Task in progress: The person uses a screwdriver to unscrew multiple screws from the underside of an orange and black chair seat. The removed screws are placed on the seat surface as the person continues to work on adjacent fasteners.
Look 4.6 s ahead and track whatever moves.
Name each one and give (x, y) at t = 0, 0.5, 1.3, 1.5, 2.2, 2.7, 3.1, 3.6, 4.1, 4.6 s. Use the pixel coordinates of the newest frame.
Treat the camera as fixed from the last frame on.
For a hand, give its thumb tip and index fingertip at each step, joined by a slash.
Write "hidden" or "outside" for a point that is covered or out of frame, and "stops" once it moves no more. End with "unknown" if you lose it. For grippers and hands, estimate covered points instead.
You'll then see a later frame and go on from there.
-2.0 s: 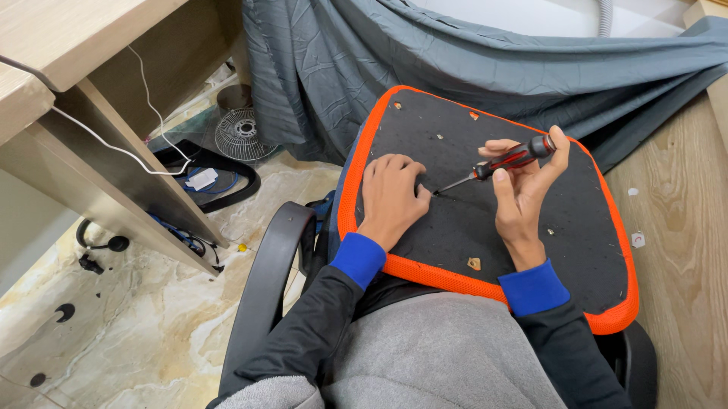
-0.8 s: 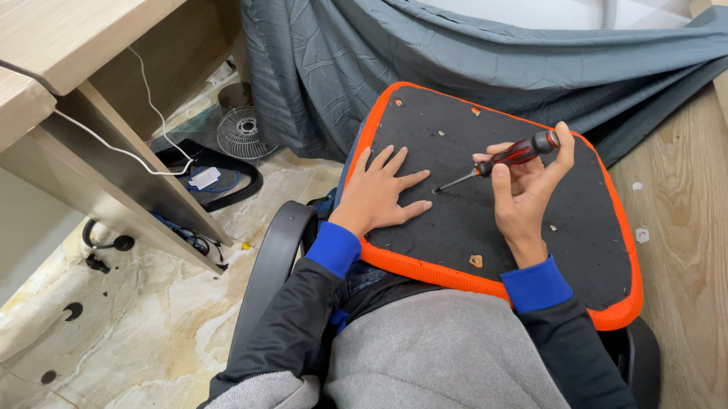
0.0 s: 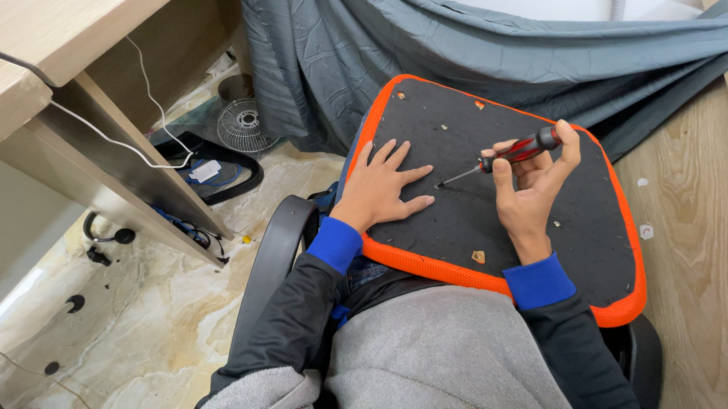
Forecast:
left hand: (430, 202)/(428, 169) (430, 203)/(429, 170) (431, 203)/(429, 172) (431, 203)/(432, 173) (434, 192)/(434, 184) (439, 189)/(432, 183) (436, 189)/(433, 185) stops

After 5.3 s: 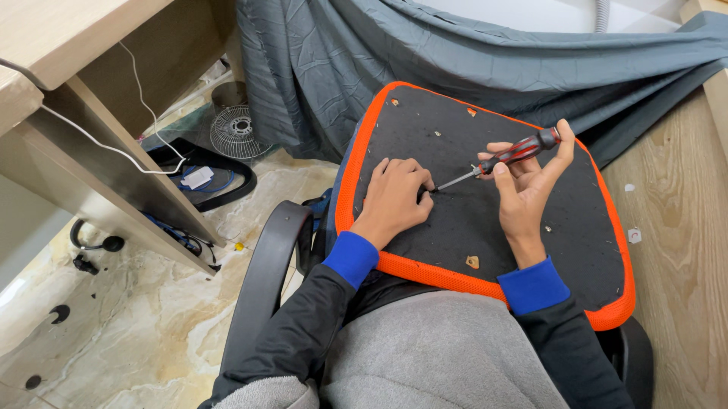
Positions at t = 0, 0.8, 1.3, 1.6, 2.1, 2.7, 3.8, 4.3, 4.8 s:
red and black screwdriver: (500, 160) (502, 161) (503, 160) (503, 161) (502, 162) (501, 161) (509, 166) (547, 160) (539, 162)
left hand: (425, 194)/(427, 190) (434, 200)/(442, 185) (439, 198)/(442, 187) (439, 198)/(441, 187) (439, 198)/(441, 187) (439, 199)/(441, 188) (438, 195)/(439, 187) (435, 195)/(433, 183) (432, 199)/(436, 183)
right hand: (498, 162)/(561, 129) (497, 162)/(560, 128) (498, 161)/(559, 128) (499, 161)/(562, 124) (500, 162)/(564, 124) (499, 164)/(564, 125) (505, 159)/(570, 135) (546, 157)/(614, 140) (539, 158)/(602, 139)

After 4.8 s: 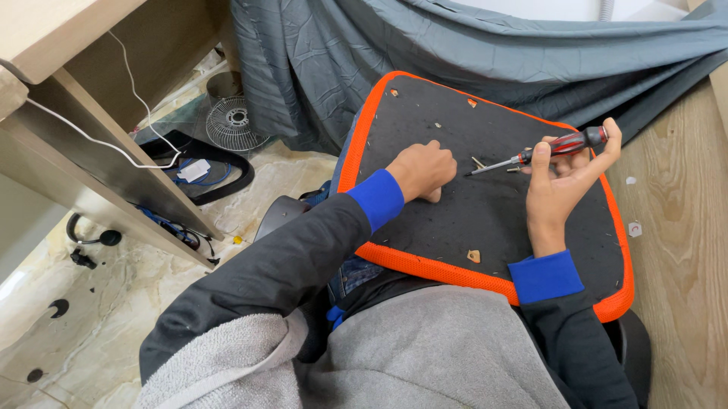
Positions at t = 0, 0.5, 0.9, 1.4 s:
red and black screwdriver: (539, 152) (544, 151) (561, 149) (564, 146)
left hand: (430, 190)/(434, 174) (448, 164)/(446, 151) (478, 214)/(478, 206) (477, 180)/(468, 154)
right hand: (539, 148)/(604, 128) (546, 149)/(613, 132) (573, 145)/(639, 142) (574, 149)/(631, 148)

